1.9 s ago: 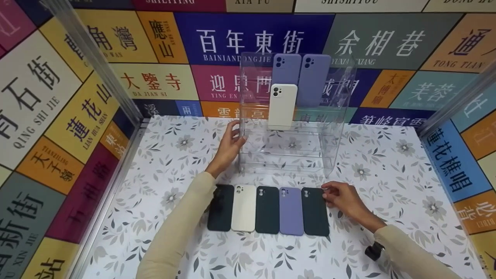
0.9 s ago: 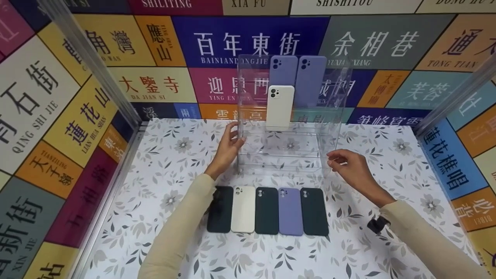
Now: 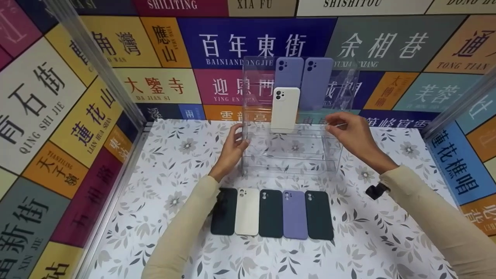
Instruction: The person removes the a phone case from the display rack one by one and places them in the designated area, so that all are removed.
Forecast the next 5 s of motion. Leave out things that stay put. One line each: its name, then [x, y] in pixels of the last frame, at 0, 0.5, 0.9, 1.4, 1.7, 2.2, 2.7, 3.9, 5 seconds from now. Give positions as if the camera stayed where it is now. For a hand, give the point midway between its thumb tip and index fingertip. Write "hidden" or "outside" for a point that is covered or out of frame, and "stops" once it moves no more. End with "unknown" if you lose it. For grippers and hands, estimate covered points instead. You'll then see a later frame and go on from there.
cream phone case: [285, 110] [285, 110] [285, 110] [285, 109] [287, 111] [300, 115] [316, 139] [345, 186] [345, 217]
right hand: [329, 120] [314, 102] [304, 94] [300, 93] [304, 94] [321, 100] [337, 126] [368, 171] [354, 192]

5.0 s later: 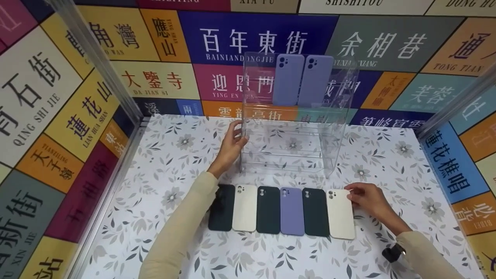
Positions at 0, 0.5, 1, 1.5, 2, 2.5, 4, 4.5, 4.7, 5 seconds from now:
black phone case: [222, 208] [222, 208] [210, 210] [210, 217] stops
cream phone case: [245, 208] [245, 208] [233, 208] stops
dark green phone case: [268, 210] [268, 210] [256, 209] stops
purple phone case: [292, 212] [292, 212] [280, 211] stops
dark green phone case: [316, 212] [316, 212] [303, 211] stops
cream phone case: [341, 214] [338, 212] [328, 212] stops
right hand: [351, 189] [346, 189] [337, 188] [340, 179] [358, 150] [369, 118] [333, 65] [332, 65] [335, 66] [343, 62]

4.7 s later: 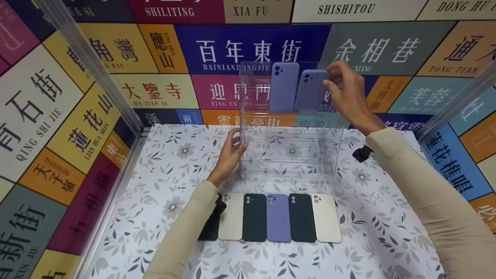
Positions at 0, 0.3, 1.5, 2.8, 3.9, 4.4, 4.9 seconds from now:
black phone case: [212, 226] [212, 226] [212, 226] [212, 226] [212, 226] [208, 230] [204, 233]
purple phone case: [278, 218] [278, 218] [278, 218] [278, 218] [278, 218] [273, 217] [268, 218]
dark green phone case: [302, 218] [302, 218] [302, 218] [302, 218] [302, 218] [296, 218] [291, 217]
cream phone case: [326, 218] [326, 218] [326, 218] [326, 218] [326, 218] [321, 218] [316, 217]
purple phone case: [312, 91] [317, 88] [337, 144] [358, 198] [351, 219] [345, 219] [340, 218]
right hand: [330, 72] [338, 69] [359, 129] [375, 177] [358, 196] [353, 196] [348, 195]

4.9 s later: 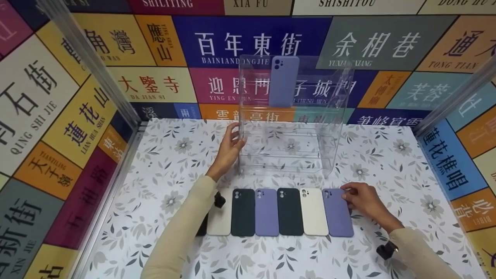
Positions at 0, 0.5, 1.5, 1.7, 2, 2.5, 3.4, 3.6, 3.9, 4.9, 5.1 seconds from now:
purple phone case: [284, 81] [284, 81] [284, 81] [284, 81] [284, 81] [284, 81] [284, 81] [283, 81] [283, 82] [293, 81] [295, 90]
right hand: [345, 190] [353, 176] [356, 120] [352, 111] [344, 101] [326, 86] [302, 66] [300, 63] [298, 62] [312, 66] [315, 76]

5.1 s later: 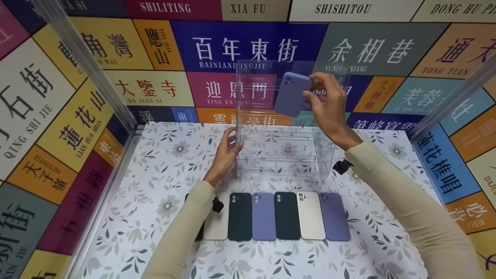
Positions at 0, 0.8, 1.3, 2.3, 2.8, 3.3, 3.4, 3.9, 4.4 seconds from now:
purple phone case: [292, 95] [313, 132] [324, 152] [349, 179] [358, 194] [365, 206] [364, 208] [359, 215] [358, 216]
right hand: [311, 81] [332, 118] [343, 139] [368, 162] [371, 172] [374, 183] [373, 185] [367, 192] [365, 195]

